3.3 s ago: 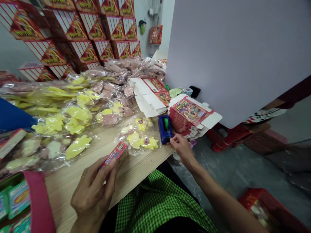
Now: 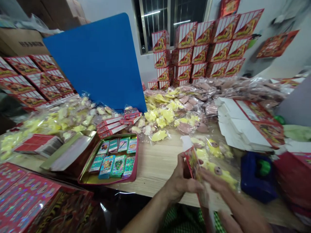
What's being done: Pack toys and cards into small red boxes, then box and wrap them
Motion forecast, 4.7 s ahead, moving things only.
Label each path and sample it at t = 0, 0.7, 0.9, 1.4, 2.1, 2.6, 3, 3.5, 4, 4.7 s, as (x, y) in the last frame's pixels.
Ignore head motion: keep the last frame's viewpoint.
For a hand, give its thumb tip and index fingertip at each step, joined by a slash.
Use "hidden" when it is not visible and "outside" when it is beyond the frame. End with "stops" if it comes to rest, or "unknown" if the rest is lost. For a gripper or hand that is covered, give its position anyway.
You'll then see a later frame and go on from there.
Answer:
small red printed box: (198, 181) (191, 177) (192, 182) (194, 193) (188, 222) (186, 232) (184, 199) (182, 165) (186, 162) (182, 161)
left hand: (210, 202)/(198, 160) (188, 171)/(191, 164) (187, 174)/(181, 161) (178, 181)/(180, 185) (181, 193)/(180, 183) (181, 207)/(186, 203) unknown

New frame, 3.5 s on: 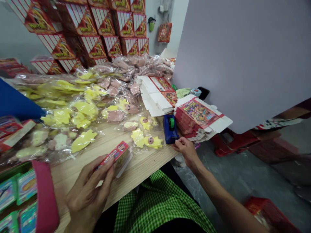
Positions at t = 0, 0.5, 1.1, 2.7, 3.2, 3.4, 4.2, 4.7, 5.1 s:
small red printed box: (116, 160) (118, 154) (114, 156) (103, 162) (112, 163) (110, 170) (113, 175) (135, 156) (131, 169)
left hand: (111, 166)/(113, 158) (108, 165)/(109, 159) (108, 164)/(107, 151) outside (115, 175)/(121, 149) (120, 173)/(115, 157) (118, 192)/(115, 155) (127, 162)/(110, 144) outside
right hand: (174, 137)/(179, 144) (130, 160)/(124, 152) (112, 162)/(121, 133) (136, 141)/(137, 140) (165, 145)/(157, 136) (161, 143)/(155, 138) (139, 181)/(102, 178) (122, 147)/(111, 149) (12, 210)/outside

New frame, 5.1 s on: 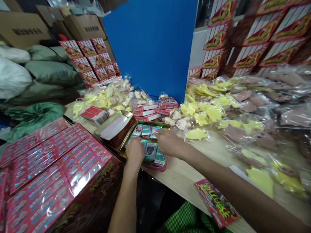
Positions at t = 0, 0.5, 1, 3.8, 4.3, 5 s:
small bunch of teal cards: hidden hidden hidden (186, 157) (185, 159) (198, 152)
left hand: (141, 144)/(143, 142) (140, 159)/(145, 146) (143, 149)/(136, 148) unknown
right hand: (161, 145)/(157, 140) (145, 137)/(146, 136) (149, 134)/(149, 130) (191, 169)/(184, 164) (191, 162)/(184, 157) (202, 162)/(195, 158)

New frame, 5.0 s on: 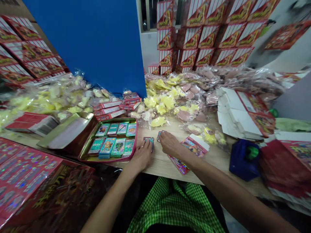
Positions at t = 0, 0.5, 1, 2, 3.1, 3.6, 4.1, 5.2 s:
small red printed box: (190, 153) (190, 153) (190, 153) (201, 145) (202, 146) (202, 148) (199, 149) (217, 145)
left hand: (147, 154)/(151, 144) (143, 151)/(145, 148) (145, 144)/(147, 144) (196, 156)/(178, 132) (176, 146)/(176, 140) (181, 151)/(179, 141) (186, 162)/(190, 153) (194, 149)/(200, 146)
right hand: (164, 143)/(159, 141) (159, 141)/(157, 140) (173, 133)/(169, 134) (205, 144)/(198, 140) (205, 153)/(204, 144) (204, 156)/(199, 151) (208, 160)/(199, 157) (253, 170)/(254, 172)

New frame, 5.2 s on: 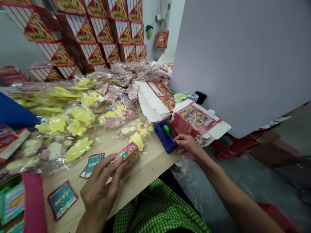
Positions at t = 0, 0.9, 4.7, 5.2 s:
small red printed box: hidden hidden (146, 173) (103, 188)
left hand: (121, 164)/(122, 160) (120, 167)/(124, 162) (151, 184)/(144, 156) (98, 206)/(115, 170)
right hand: (173, 141)/(174, 142) (162, 158)/(166, 163) (155, 167)/(144, 162) unknown

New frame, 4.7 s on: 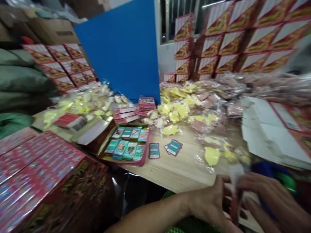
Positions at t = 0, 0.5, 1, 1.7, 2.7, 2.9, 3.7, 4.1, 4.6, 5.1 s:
small red printed box: (236, 197) (194, 169) (194, 191) (201, 215) (192, 218) (194, 218) (195, 169) (197, 172) (202, 172) (203, 170)
left hand: (251, 215)/(234, 179) (198, 177)/(201, 164) (185, 167)/(184, 165) (185, 182)/(185, 177) (186, 197)/(190, 189) (188, 195)/(192, 191) (184, 168)/(194, 160) (187, 175)/(201, 169) (191, 176)/(201, 173) (195, 176)/(201, 176)

